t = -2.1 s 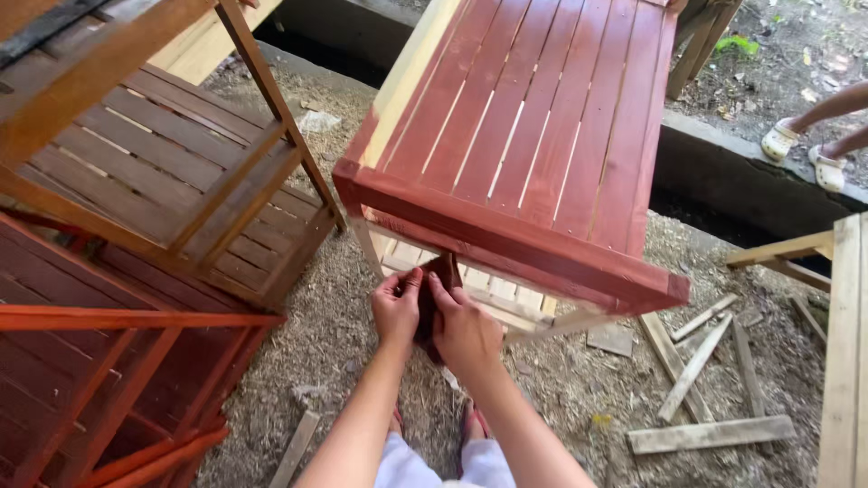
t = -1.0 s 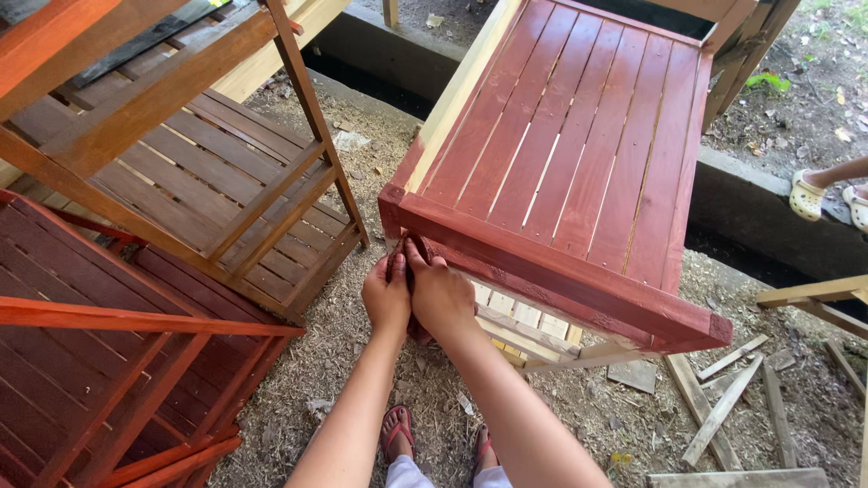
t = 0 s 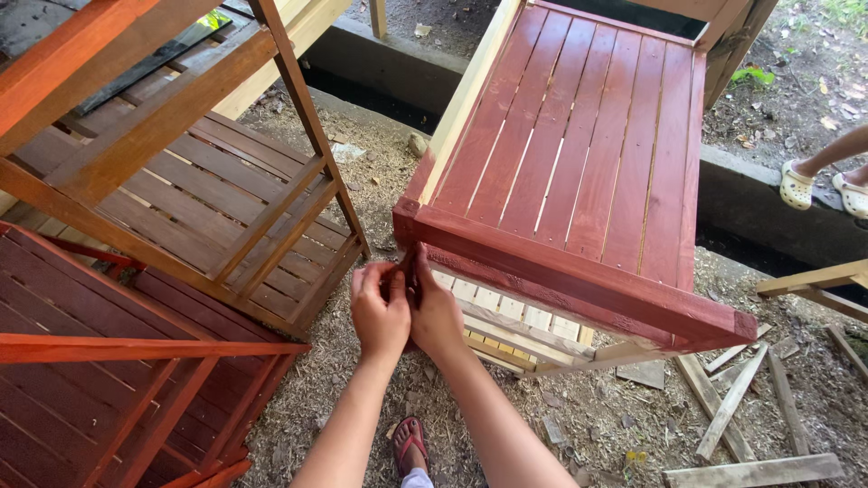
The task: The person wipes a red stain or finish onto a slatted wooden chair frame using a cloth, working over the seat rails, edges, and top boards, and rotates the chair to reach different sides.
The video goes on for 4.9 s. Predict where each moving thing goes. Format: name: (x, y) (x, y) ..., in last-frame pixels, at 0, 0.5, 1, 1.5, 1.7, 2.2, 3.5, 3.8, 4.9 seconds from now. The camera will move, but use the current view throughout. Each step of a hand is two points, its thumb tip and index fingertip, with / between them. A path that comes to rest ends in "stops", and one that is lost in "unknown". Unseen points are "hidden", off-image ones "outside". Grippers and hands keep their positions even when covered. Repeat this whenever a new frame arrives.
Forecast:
dark red stained cloth: (410, 289) (394, 287) (441, 292) (408, 302) (407, 335) (413, 301) (437, 307) (408, 304) (448, 324)
left hand: (398, 272)/(396, 269) (383, 251)/(380, 247) (445, 270)/(438, 266) (406, 276)/(400, 275) (401, 302)/(393, 306) (412, 276)/(403, 274) (425, 276)/(426, 272) (398, 268)/(397, 270) (439, 276)/(439, 288)
right hand: (404, 285)/(423, 249) (401, 274)/(423, 247) (440, 298)/(462, 269) (414, 283)/(426, 253) (409, 316)/(407, 292) (420, 283)/(426, 260) (449, 312)/(452, 279) (417, 302)/(410, 257) (467, 309)/(451, 275)

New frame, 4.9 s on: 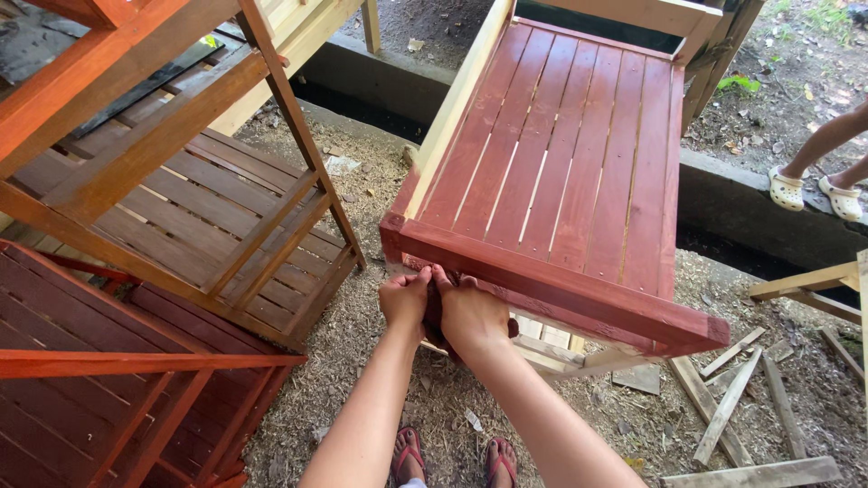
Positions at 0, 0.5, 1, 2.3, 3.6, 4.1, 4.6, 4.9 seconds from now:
dark red stained cloth: (435, 314) (570, 376) (654, 449) (583, 441) (271, 376) (505, 410) outside outside
left hand: (427, 269)/(428, 280) (565, 320)/(557, 338) (656, 391)/(640, 407) (528, 376)/(539, 381) (263, 404)/(275, 401) (420, 425)/(435, 426) outside outside/(783, 454)
right hand: (452, 298)/(437, 266) (591, 372)/(586, 326) (678, 443)/(681, 399) (638, 459)/(650, 431) (271, 376)/(281, 357) (540, 431)/(534, 416) outside outside/(853, 477)

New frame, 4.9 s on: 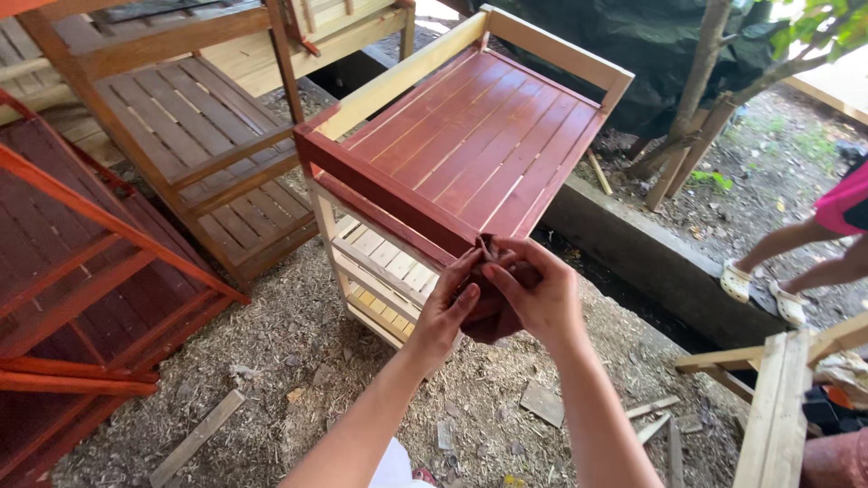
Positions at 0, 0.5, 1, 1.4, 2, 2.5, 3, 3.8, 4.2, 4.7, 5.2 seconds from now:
dark red stained cloth: (491, 296) (402, 232) (386, 263) (452, 288) (414, 261) (453, 304) (398, 250) (420, 286) (396, 275) (407, 270) (416, 275)
left hand: (475, 290)/(479, 253) (421, 259)/(423, 229) (394, 254)/(377, 250) (456, 279)/(446, 279) (413, 249)/(404, 253) (462, 291)/(446, 296) (402, 240)/(399, 245) (431, 274)/(407, 282) (405, 265)/(394, 284) (427, 259)/(420, 279) (440, 269)/(423, 282)
right hand: (489, 273)/(496, 248) (373, 175)/(371, 158) (466, 183)/(455, 176) (511, 233)/(503, 221) (456, 216)/(447, 201) (451, 237)/(449, 214) (459, 220)/(454, 201) (445, 226)/(446, 205) stops

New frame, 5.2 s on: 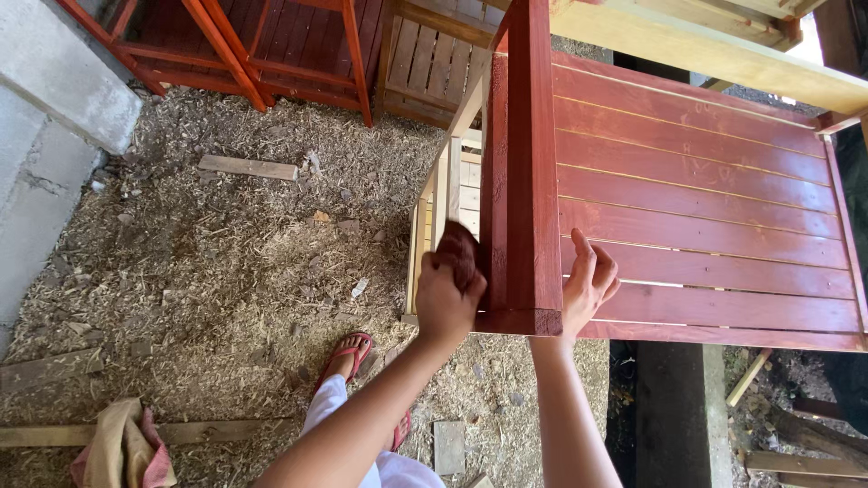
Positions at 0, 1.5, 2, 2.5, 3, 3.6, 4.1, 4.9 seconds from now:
dark red stained cloth: (457, 253) (462, 120) (461, 157) (459, 158) (467, 61) (462, 31) (473, 19) (484, 7)
left hand: (482, 277)/(455, 268) (481, 120)/(457, 127) (486, 177)/(463, 155) (477, 161)/(473, 166) (485, 66)/(472, 74) (483, 32)/(463, 34) (491, 14)/(482, 23) (498, 27)/(492, 12)
right hand: (545, 249)/(575, 233) (611, 191)/(632, 139) (616, 97)/(638, 27) (617, 99)/(636, 31) (599, 89)/(600, 35) (589, 63)/(587, 16) (616, 71)/(621, 31) (632, 97)/(639, 56)

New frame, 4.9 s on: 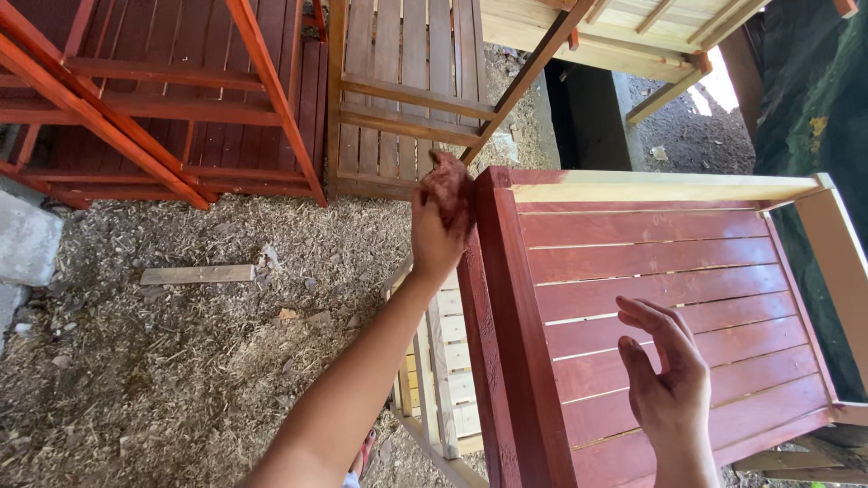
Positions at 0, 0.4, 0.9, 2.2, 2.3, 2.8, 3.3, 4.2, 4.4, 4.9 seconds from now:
dark red stained cloth: (446, 190) (426, 216) (442, 141) (426, 234) (428, 242) (419, 215) (445, 286) outside outside outside
left hand: (463, 208)/(454, 193) (445, 213)/(435, 208) (468, 156)/(454, 146) (445, 252)/(435, 236) (446, 264)/(431, 253) (435, 217)/(425, 219) (468, 296)/(465, 293) outside outside outside
right hand: (625, 344)/(624, 304) (624, 362)/(622, 324) (632, 375)/(630, 339) (601, 373)/(598, 336) (607, 376)/(604, 338) (616, 395)/(613, 358) (669, 434)/(668, 397) outside outside outside

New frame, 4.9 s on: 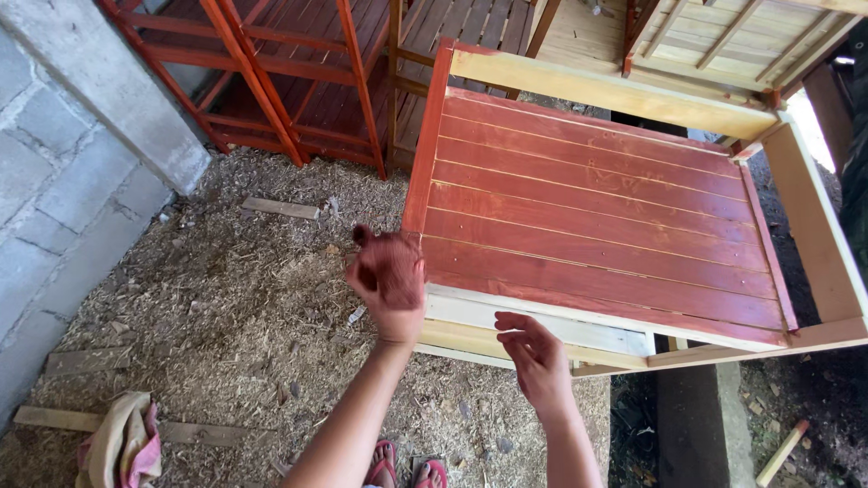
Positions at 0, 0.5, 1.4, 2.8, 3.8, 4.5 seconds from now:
dark red stained cloth: (389, 267) (380, 284) (395, 301) (409, 354) (437, 294) (437, 295)
left hand: (411, 267)/(364, 255) (404, 282)/(367, 267) (424, 294)/(396, 279) (414, 356)/(400, 335) (355, 328)/(357, 312) (376, 319)/(377, 299)
right hand: (506, 337)/(500, 316) (479, 327)/(473, 311) (496, 341)/(491, 321) (457, 359)/(460, 330) (435, 278)/(454, 253) (435, 270)/(449, 249)

